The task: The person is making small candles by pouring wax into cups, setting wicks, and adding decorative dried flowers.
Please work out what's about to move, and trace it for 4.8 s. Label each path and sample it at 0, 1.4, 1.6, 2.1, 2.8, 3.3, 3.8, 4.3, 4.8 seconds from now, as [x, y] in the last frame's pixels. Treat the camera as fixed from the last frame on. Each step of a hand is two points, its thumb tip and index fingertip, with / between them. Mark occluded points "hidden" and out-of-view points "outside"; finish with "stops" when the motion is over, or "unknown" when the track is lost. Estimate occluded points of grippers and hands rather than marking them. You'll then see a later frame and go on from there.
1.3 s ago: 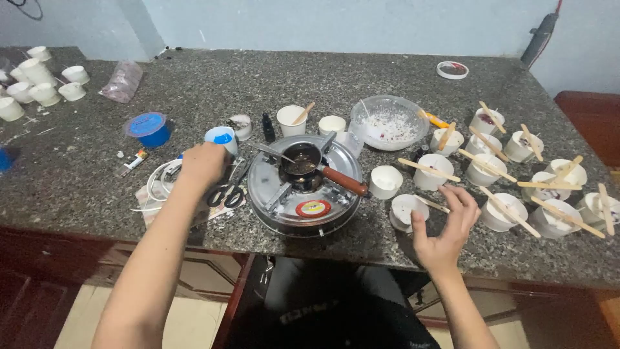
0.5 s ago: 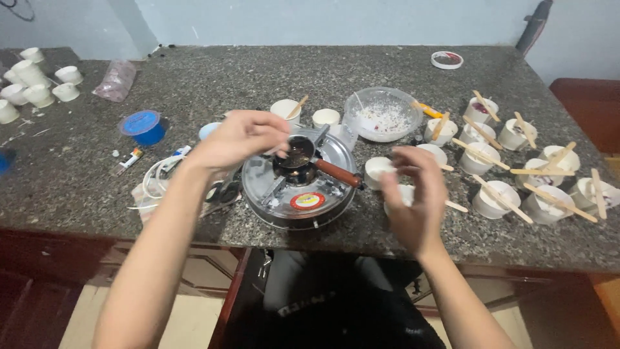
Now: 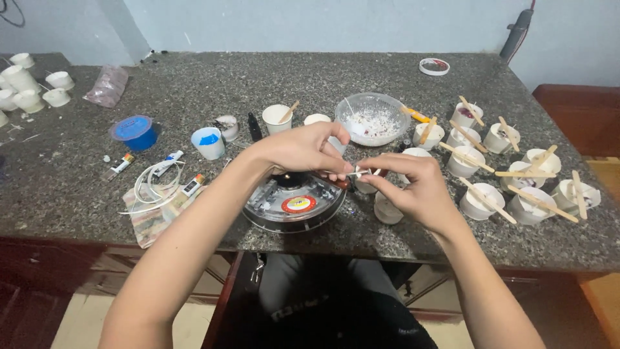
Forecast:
short white candle wick: [356, 174] [396, 189] hidden hidden hidden [389, 202] hidden hidden hidden
left hand: [345, 172]/[348, 146] [394, 173]/[392, 170] [389, 178]/[391, 178] [385, 177]/[383, 188] [392, 182]/[395, 187] [387, 180]/[389, 185] [385, 182]/[386, 190] [387, 182]/[388, 190] [395, 186]/[398, 193]
right hand: [365, 177]/[357, 160] [417, 174]/[418, 162] [412, 182]/[413, 167] [408, 190]/[411, 174] [387, 209]/[405, 172] [376, 220]/[400, 172] [377, 219]/[402, 173] [377, 221]/[403, 173] [378, 218]/[407, 171]

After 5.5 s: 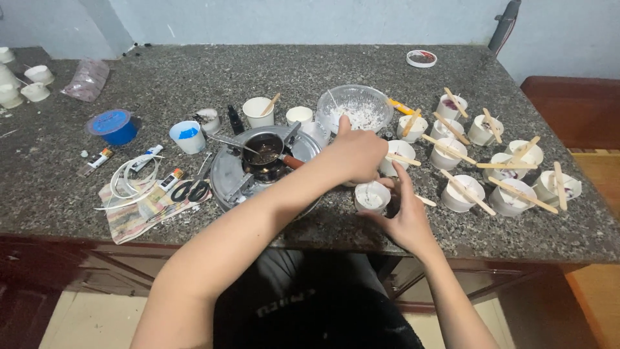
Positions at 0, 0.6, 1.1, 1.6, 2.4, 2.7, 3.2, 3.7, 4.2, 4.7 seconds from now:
small metal pot with wooden handle: [264, 150] [264, 150] [264, 150] [264, 150] [264, 150] [264, 150] [264, 148] [267, 144] [323, 127] [389, 148]
metal spoon: [234, 143] [234, 143] [234, 143] [234, 143] [234, 143] [234, 143] [235, 143] [238, 134] [287, 122] [379, 142]
left hand: [375, 177]/[376, 163] [373, 181]/[372, 181] [373, 179]/[387, 170] [378, 197]/[380, 189] [363, 155]/[361, 153] [273, 54]/[263, 64] [219, 130]/[222, 127] [225, 118]/[244, 126] [270, 107]/[287, 120] [376, 125]/[388, 145]
right hand: [359, 215]/[394, 162] [358, 215]/[393, 161] [359, 212]/[394, 159] [363, 213]/[393, 161] [358, 217]/[391, 162] [375, 168]/[383, 140] [297, 164]/[306, 161] [308, 154]/[313, 164] [375, 149]/[371, 151] [441, 173]/[429, 163]

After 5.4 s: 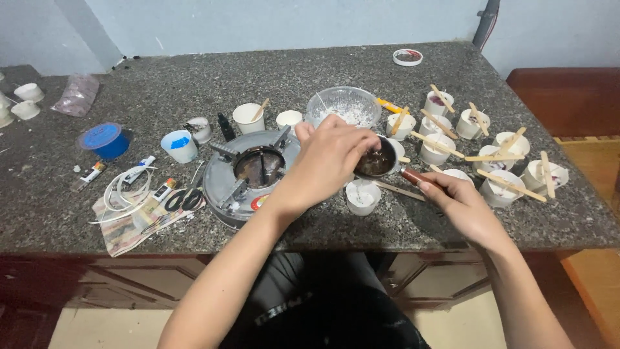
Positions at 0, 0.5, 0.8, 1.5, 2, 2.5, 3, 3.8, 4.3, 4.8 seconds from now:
small metal pot with wooden handle: [375, 157] [366, 163] [367, 164] [390, 159] [388, 166] [388, 171] [388, 172] [385, 172] [382, 174] [379, 172]
left hand: [372, 142]/[377, 146] [351, 125]/[363, 141] [354, 130]/[364, 149] [377, 146]/[383, 151] [379, 156]/[382, 159] [378, 158]/[377, 163] [377, 158]/[379, 163] [373, 160]/[373, 162] [370, 166]/[371, 168] [362, 169]/[366, 167]
right hand: [423, 179]/[407, 179] [414, 185]/[403, 183] [413, 186]/[402, 184] [436, 189]/[426, 182] [433, 194]/[425, 190] [430, 199]/[432, 190] [427, 203]/[431, 192] [421, 206]/[427, 196] [415, 212]/[422, 200] [413, 215]/[419, 202]

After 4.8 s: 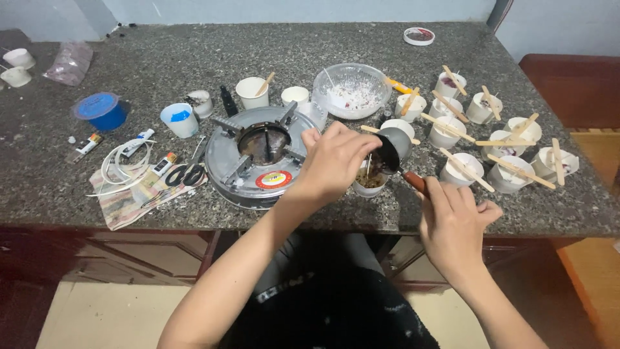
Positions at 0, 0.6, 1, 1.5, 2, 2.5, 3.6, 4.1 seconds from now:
small metal pot with wooden handle: [390, 150] [381, 149] [382, 148] [379, 147] [405, 122] [263, 128] [271, 132] [271, 132]
wooden popsicle stick: [412, 174] [412, 174] [412, 174] [412, 174] [412, 174] [412, 174] [396, 164] [386, 153]
left hand: [374, 146]/[376, 145] [368, 172]/[370, 168] [363, 177]/[366, 173] [363, 167]/[366, 168] [334, 140]/[343, 139] [199, 93]/[221, 104] [399, 175]/[383, 143] [389, 183]/[369, 147]
right hand: [421, 196]/[428, 183] [423, 195]/[423, 179] [423, 193]/[422, 177] [427, 195]/[422, 174] [440, 168]/[444, 158] [296, 146]/[310, 144] [420, 184]/[419, 177] [406, 168]/[403, 162]

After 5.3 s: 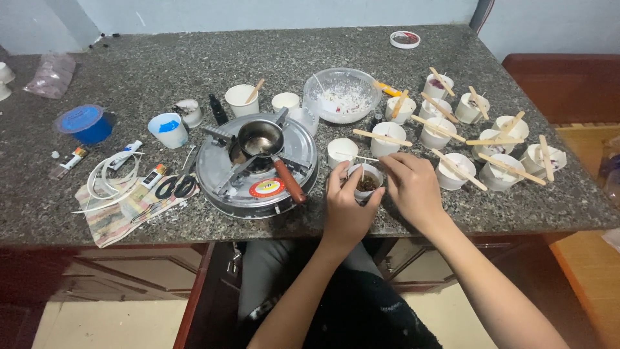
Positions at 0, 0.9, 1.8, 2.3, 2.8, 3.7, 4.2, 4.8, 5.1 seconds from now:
white paper cup for brown-speckled candle: [365, 182] [365, 181] [365, 182] [365, 181] [365, 182] [407, 178] [417, 175] [423, 180] [423, 180]
wooden popsicle stick: [359, 157] [360, 158] [364, 173] [368, 178] [361, 178] [407, 173] [416, 165] [426, 176] [426, 176]
wooden popsicle stick: [383, 138] [383, 138] [383, 138] [383, 138] [383, 138] [383, 138] [383, 138] [383, 138] [369, 128]
left hand: [381, 189]/[360, 169] [367, 179]/[361, 168] [346, 181]/[355, 168] [343, 182]/[350, 165] [341, 182]/[348, 169] [344, 181]/[347, 169] [347, 182]/[339, 166] [364, 187]/[362, 170] [362, 185]/[362, 168]
right hand: [391, 169]/[380, 160] [388, 165]/[378, 161] [389, 186]/[376, 175] [361, 194]/[381, 157] [348, 193]/[369, 158] [395, 191]/[423, 155] [402, 184]/[433, 149] [389, 149]/[396, 105] [376, 149]/[375, 112]

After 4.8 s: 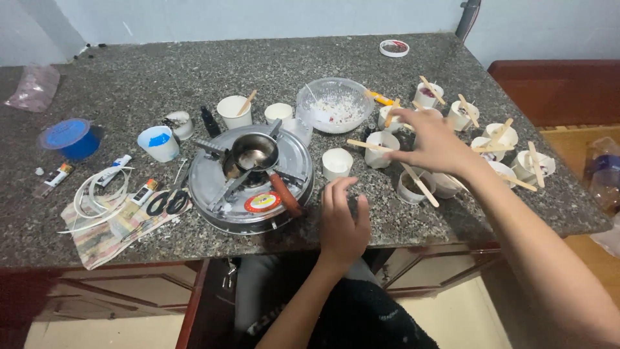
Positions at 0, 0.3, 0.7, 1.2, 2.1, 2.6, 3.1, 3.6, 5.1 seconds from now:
wooden popsicle stick: [372, 146] [365, 140] [362, 131] [365, 140] stops
paper cup candle with purple petals: [428, 96] [428, 96] [428, 96] [428, 96] [426, 74] [425, 62] [363, 136] [353, 166] [361, 189]
wooden popsicle stick: [432, 90] [432, 90] [432, 90] [432, 90] [426, 57] [422, 37] [353, 116] [352, 154] [400, 113]
left hand: [359, 196]/[357, 179] [357, 195]/[356, 177] [357, 194]/[355, 178] [355, 194]/[353, 177] [368, 197]/[361, 186] [368, 200]/[364, 187] [341, 163]/[372, 143] [326, 179]/[365, 161] [343, 177]/[375, 179]
right hand: [383, 157]/[388, 113] [369, 157]/[367, 120] [359, 149]/[369, 116] [361, 133]/[380, 105] [412, 103]/[433, 64] [414, 72]/[425, 18] [356, 171]/[331, 85] [389, 169]/[376, 144] [431, 142]/[423, 138]

